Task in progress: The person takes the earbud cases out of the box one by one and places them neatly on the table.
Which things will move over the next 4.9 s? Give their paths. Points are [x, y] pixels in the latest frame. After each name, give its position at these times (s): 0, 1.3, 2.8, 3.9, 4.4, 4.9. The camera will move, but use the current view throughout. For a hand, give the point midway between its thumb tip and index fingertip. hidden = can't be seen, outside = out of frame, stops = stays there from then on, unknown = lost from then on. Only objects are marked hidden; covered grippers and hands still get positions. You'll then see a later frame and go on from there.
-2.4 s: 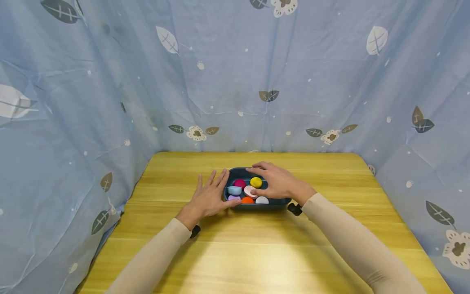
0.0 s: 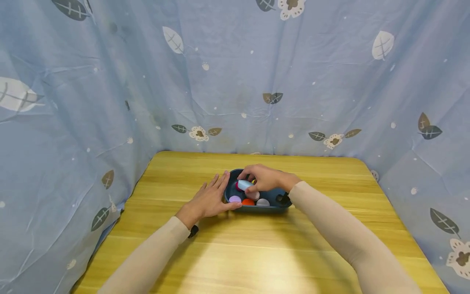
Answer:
light blue earbud case: [245, 185] [294, 174] [304, 186] stops
right hand: [239, 187] [289, 175] [292, 178] [251, 191] [248, 196] [249, 196]

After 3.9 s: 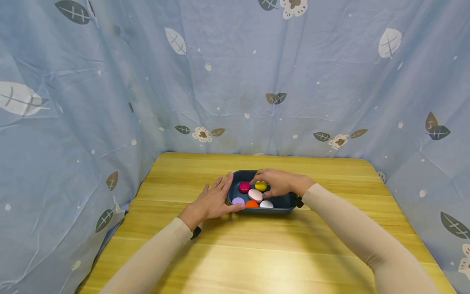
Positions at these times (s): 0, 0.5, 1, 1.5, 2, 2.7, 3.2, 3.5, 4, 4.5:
pale pink earbud case: [256, 194] [256, 194] [255, 194] [258, 185] [283, 175] [323, 177] [326, 187] stops
right hand: [254, 192] [251, 197] [252, 197] [253, 187] [278, 176] [317, 177] [324, 186] [323, 187] [318, 175] [293, 169]

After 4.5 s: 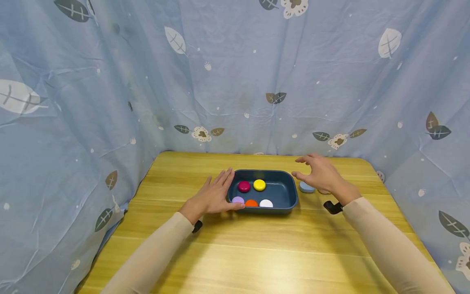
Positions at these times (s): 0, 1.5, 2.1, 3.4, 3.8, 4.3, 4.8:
yellow earbud case: [259, 185] [259, 190] [266, 181] [346, 181] [345, 187] stops
right hand: [292, 168] [257, 193] [263, 184] [342, 183] [343, 190] [338, 183] [311, 171]

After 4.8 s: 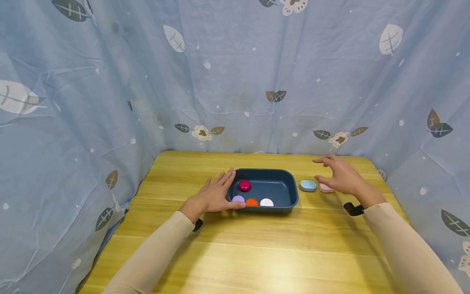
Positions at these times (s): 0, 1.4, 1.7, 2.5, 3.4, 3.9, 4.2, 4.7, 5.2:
magenta earbud case: [244, 185] [244, 185] [244, 186] [249, 183] [285, 180] [310, 189] [313, 196] [310, 198] [309, 199]
right hand: [311, 170] [240, 188] [240, 189] [244, 186] [281, 182] [307, 191] [308, 199] [306, 201] [305, 191]

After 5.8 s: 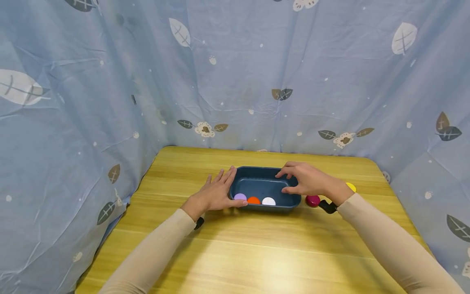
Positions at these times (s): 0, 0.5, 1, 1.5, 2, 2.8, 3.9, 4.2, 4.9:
white earbud case: [269, 202] [269, 202] [267, 201] [270, 195] [286, 187] [333, 197] [336, 202] stops
right hand: [277, 186] [265, 199] [265, 204] [267, 198] [284, 190] [328, 200] [332, 193] [315, 183] [263, 193]

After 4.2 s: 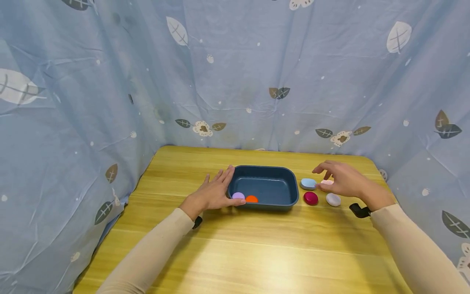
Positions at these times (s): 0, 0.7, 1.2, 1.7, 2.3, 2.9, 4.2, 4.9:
orange earbud case: [252, 199] [252, 199] [252, 199] [251, 199] [260, 190] [298, 185] [354, 200] [354, 201]
right hand: [312, 181] [261, 191] [250, 202] [248, 204] [257, 193] [296, 187] [351, 202] [320, 180]

